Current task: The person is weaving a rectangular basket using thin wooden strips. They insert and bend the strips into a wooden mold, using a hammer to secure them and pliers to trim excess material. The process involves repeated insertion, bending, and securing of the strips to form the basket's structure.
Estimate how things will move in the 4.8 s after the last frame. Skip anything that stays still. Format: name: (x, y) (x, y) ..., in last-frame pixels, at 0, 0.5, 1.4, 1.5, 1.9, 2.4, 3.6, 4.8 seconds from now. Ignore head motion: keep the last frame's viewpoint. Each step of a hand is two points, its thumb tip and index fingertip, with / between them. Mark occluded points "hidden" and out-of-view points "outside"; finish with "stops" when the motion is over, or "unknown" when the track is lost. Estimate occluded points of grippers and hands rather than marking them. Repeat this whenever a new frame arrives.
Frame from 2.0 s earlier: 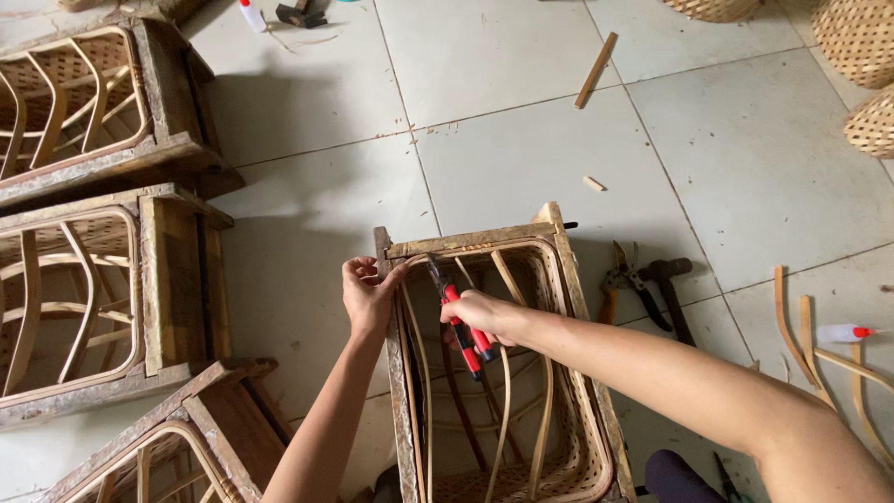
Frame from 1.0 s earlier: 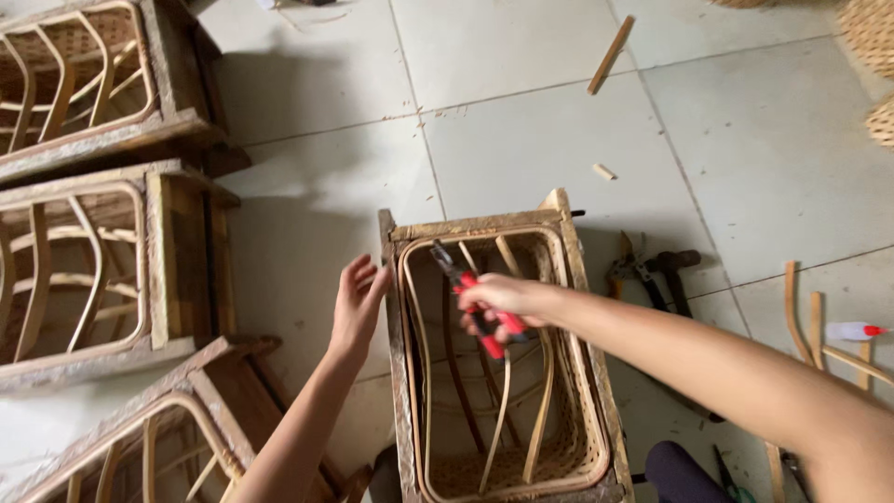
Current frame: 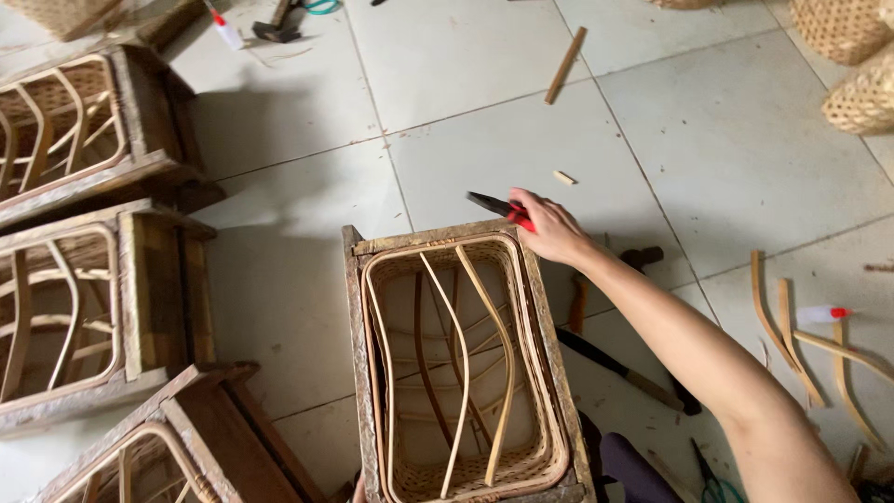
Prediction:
red-handled pliers: (517, 215) (602, 215) (643, 387) (631, 396) (656, 388) (676, 324) (401, 285) (409, 351)
wooden mold holding a woven basket: (464, 366) (454, 298) (430, 289) (435, 288) (430, 288) (439, 282) (463, 330) (463, 330)
left hand: (409, 469)/(388, 421) (307, 347)/(309, 315) (469, 381)/(464, 340) (471, 382)/(464, 342) (472, 384)/(461, 353) (479, 375)/(463, 345) (347, 309)/(331, 295) (362, 374)/(339, 337)
right hand: (524, 227)/(518, 197) (594, 222)/(604, 202) (626, 397)/(644, 379) (626, 409)/(642, 383) (648, 395)/(667, 381) (660, 329)/(647, 308) (412, 305)/(421, 297) (425, 369)/(431, 357)

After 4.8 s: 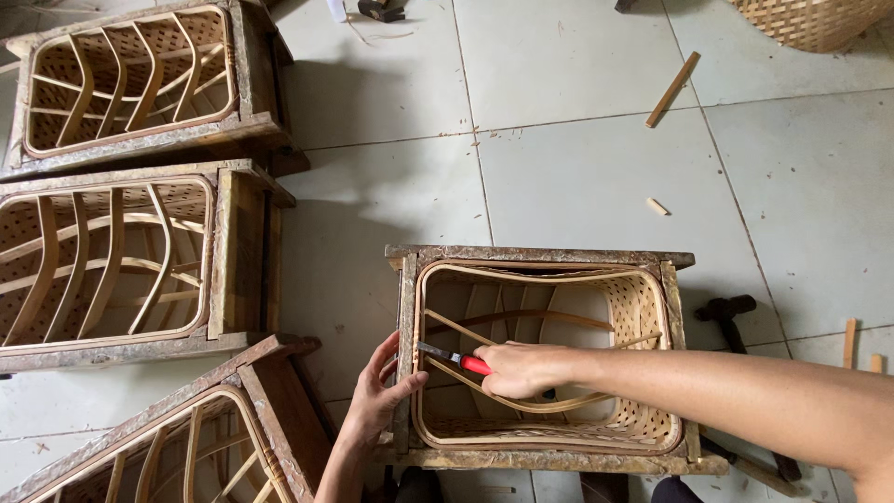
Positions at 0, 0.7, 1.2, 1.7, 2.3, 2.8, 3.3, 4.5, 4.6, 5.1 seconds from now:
red-handled pliers: (478, 365) (473, 360) (474, 362) (472, 363) (490, 401) (481, 417) (478, 416) (479, 381) stops
left hand: (426, 379)/(399, 334) (426, 378)/(402, 334) (428, 379)/(404, 334) (428, 381)/(404, 335) (419, 399)/(402, 346) (424, 403)/(405, 349) (424, 403)/(405, 347) (423, 389)/(404, 346) stops
right hand: (494, 387)/(497, 374) (490, 385)/(498, 371) (479, 390)/(491, 368) (478, 389)/(486, 366) (528, 409)/(501, 378) (516, 427)/(486, 388) (508, 427)/(492, 400) (497, 407)/(501, 387) stops

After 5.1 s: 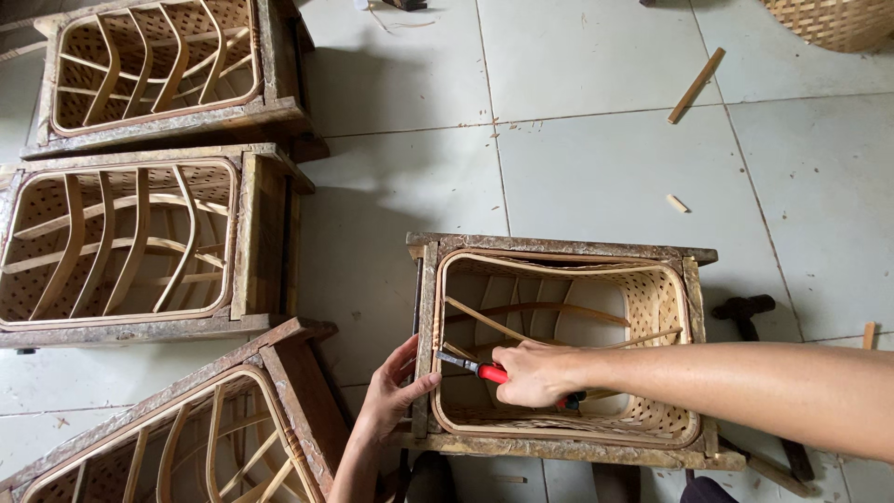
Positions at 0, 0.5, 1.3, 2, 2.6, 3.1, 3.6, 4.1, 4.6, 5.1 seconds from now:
red-handled pliers: (494, 373) (498, 343) (488, 343) (486, 341) (504, 288) (499, 291) (561, 297) (785, 450) (729, 481) (794, 491)
wooden mold holding a woven basket: (563, 347) (563, 347) (563, 347) (563, 347) (563, 347) (563, 347) (557, 355) (541, 361) (537, 360) (544, 363)
left hand: (438, 380)/(417, 337) (439, 373)/(417, 332) (439, 361)/(420, 330) (437, 363)/(418, 331) (438, 363)/(415, 332) (437, 364)/(415, 334) (472, 399)/(463, 360) (529, 443)/(534, 421) (511, 446)/(518, 424) (511, 461)/(522, 430)
right hand: (511, 396)/(513, 381) (505, 369)/(509, 358) (498, 364)/(510, 351) (495, 360)/(508, 347) (518, 309)/(513, 295) (509, 310)/(500, 289) (557, 319)/(559, 310) (730, 444)/(720, 423) (693, 475)/(723, 454) (572, 470)/(564, 448)

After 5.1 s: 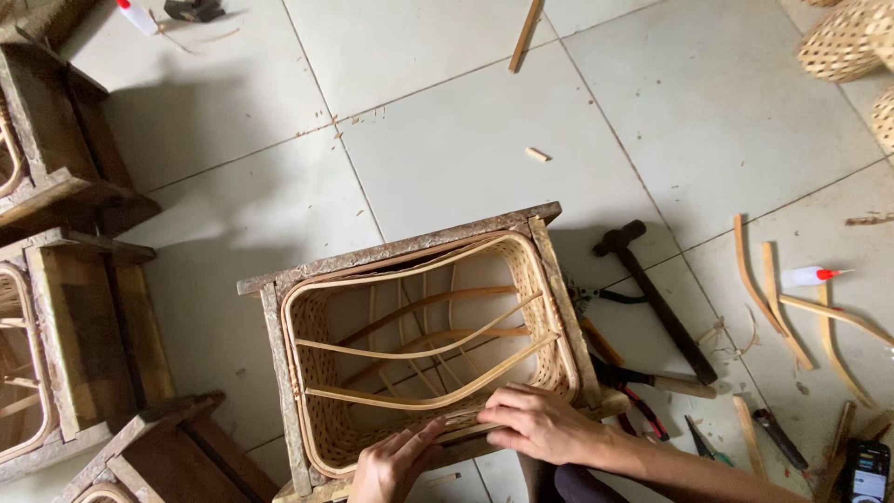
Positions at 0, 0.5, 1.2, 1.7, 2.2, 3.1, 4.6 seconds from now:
left hand: (435, 451)/(437, 418) (438, 443)/(442, 425) (441, 441)/(447, 425) (451, 434)/(451, 423) (456, 434)/(461, 417) (388, 469)/(386, 431) (466, 446)/(472, 427)
right hand: (492, 440)/(482, 421) (491, 431)/(490, 424) (530, 425)/(519, 412) (541, 417)/(535, 409) (526, 446)/(503, 409) (534, 436)/(507, 400) (384, 286)/(394, 240)

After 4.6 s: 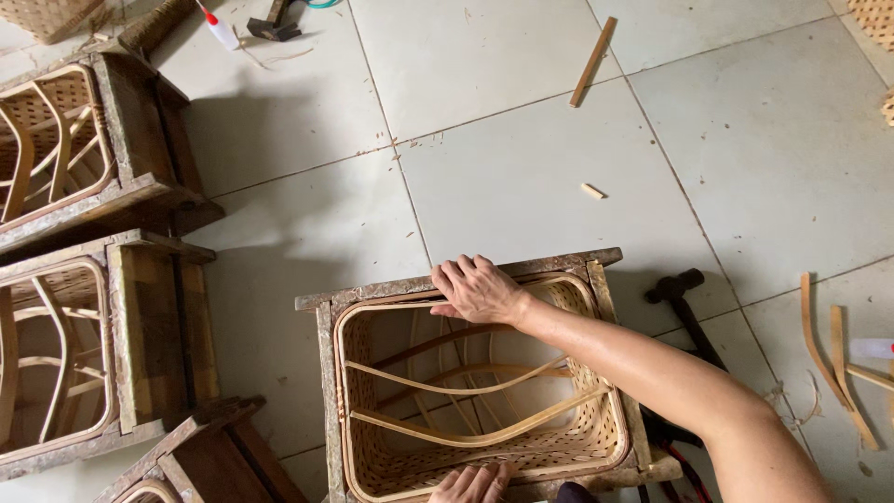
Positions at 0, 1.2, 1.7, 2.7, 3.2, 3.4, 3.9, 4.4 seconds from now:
narrow curved wooden strip: (810, 342) (810, 342) (791, 358) (691, 419) (585, 399) (579, 398) stops
right hand: (430, 312)/(444, 266) (505, 332)/(511, 301) (804, 397)/(816, 392) (669, 300)/(639, 300) (560, 288)/(544, 298) (546, 296)/(537, 307) (546, 307)/(542, 305) (541, 307)/(537, 298)

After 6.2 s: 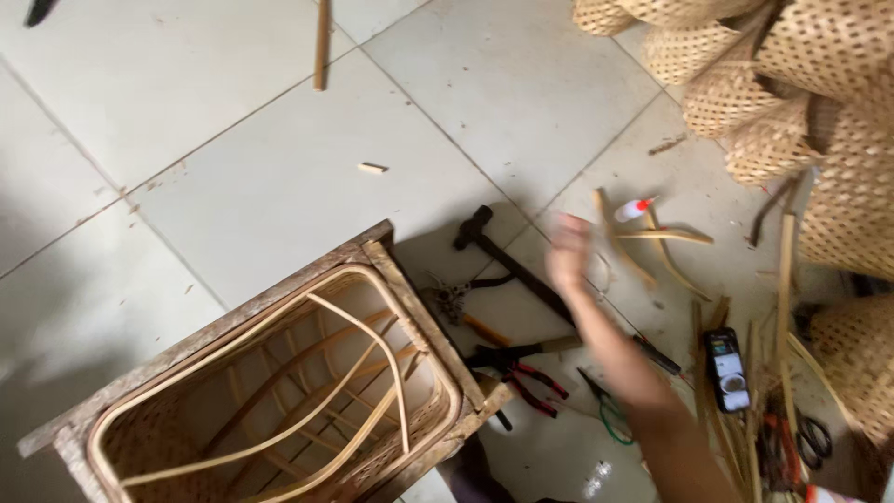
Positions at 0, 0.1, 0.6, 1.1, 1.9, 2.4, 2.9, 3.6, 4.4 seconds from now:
wide curved wooden strip: (615, 245) (612, 241) (590, 208) (498, 216) (354, 365) (344, 363) (353, 355) (366, 350) (368, 349)
left hand: (347, 477)/(333, 450) outside/(346, 474) (382, 487)/(364, 450) (392, 475)/(369, 437) (301, 388)/(318, 356) (384, 475)/(359, 440) (391, 466)/(364, 439) (266, 294)/(260, 285) (263, 298)/(261, 289)
right hand: (552, 225)/(551, 217) (604, 246)/(608, 242) (599, 216)/(607, 211) (530, 126)/(518, 113) (351, 205)/(317, 194) (306, 257)/(295, 277) (310, 278)/(316, 289) (330, 295)/(322, 272) (335, 299)/(339, 308)

